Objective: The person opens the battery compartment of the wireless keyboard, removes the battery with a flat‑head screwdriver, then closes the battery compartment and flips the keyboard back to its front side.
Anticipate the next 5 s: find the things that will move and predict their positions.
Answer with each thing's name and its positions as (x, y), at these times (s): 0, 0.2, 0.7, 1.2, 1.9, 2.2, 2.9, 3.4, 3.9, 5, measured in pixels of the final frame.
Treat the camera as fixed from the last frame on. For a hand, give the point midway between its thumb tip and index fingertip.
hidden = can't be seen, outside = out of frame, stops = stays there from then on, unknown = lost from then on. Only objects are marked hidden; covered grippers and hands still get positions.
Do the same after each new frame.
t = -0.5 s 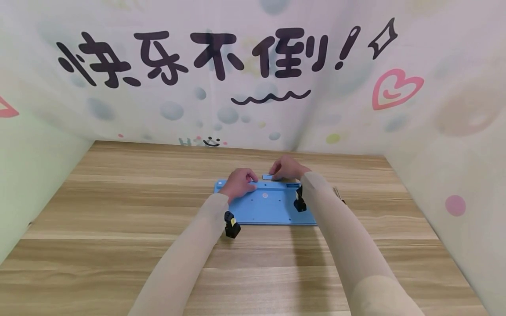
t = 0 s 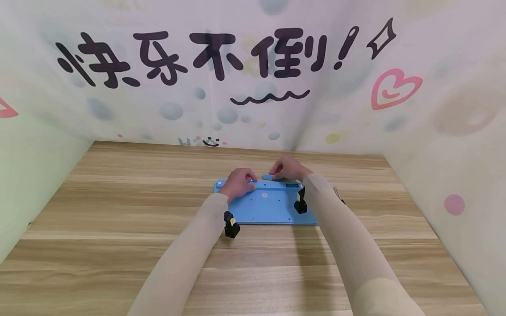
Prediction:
small blue battery cover: (270, 177) (271, 176) (275, 174) (283, 176) (294, 181) stops
right hand: (271, 175) (271, 175) (277, 174) (284, 175) (295, 180) stops

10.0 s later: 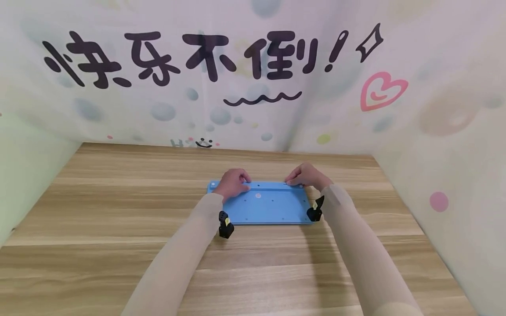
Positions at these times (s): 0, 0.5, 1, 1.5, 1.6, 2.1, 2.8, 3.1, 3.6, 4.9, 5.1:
left hand: (250, 184) (248, 184) (228, 180) (216, 187) (214, 188) (211, 195) (214, 196) (212, 194) (213, 193) (211, 187) (212, 185)
right hand: (286, 182) (287, 182) (291, 183) (299, 189) (300, 190) (301, 196) (299, 198) (300, 197) (301, 195) (304, 188) (304, 188)

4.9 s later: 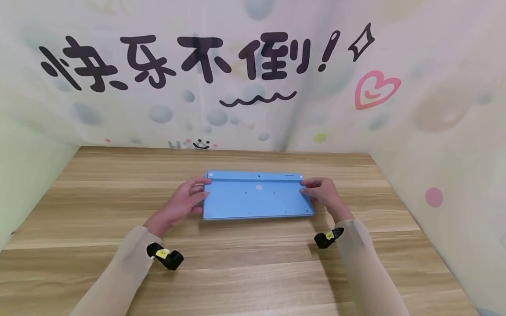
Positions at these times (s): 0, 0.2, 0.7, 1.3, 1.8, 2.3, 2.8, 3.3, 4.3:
blue wireless keyboard: (259, 195) (259, 193) (258, 190) (255, 185) (252, 181) (249, 178) (248, 176) (244, 174) (243, 154)
left hand: (209, 187) (209, 185) (211, 179) (212, 169) (213, 161) (212, 155) (213, 150) (214, 147) (224, 126)
right hand: (300, 187) (300, 186) (299, 186) (294, 188) (288, 187) (284, 187) (275, 190) (255, 193) (254, 180)

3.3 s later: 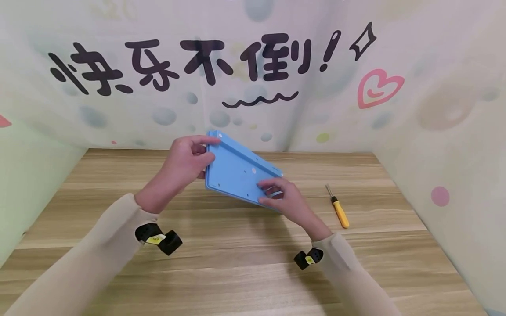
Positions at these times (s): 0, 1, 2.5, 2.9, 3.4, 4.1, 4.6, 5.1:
blue wireless keyboard: (246, 174) (245, 155) (270, 147) (272, 148) (270, 153) (266, 160) stops
left hand: (216, 148) (226, 127) (261, 107) (266, 106) (267, 105) (262, 112) (258, 124) (249, 146)
right hand: (257, 193) (256, 180) (273, 167) (277, 164) (277, 165) (276, 169) (277, 168) (278, 165)

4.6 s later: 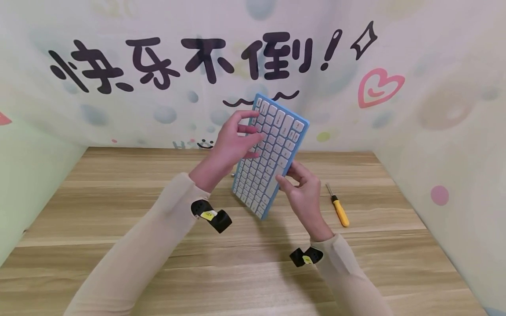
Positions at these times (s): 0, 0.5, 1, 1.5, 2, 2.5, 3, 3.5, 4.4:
blue wireless keyboard: (267, 158) (269, 156) (269, 152) (272, 145) (269, 139) (271, 139) (272, 144) (271, 154) (266, 168)
left hand: (260, 122) (250, 145) (234, 164) (236, 180) (234, 181) (236, 182) (232, 184) (225, 186) (210, 188)
right hand: (278, 167) (279, 164) (280, 160) (279, 154) (278, 149) (281, 148) (287, 144) (298, 141) (307, 142)

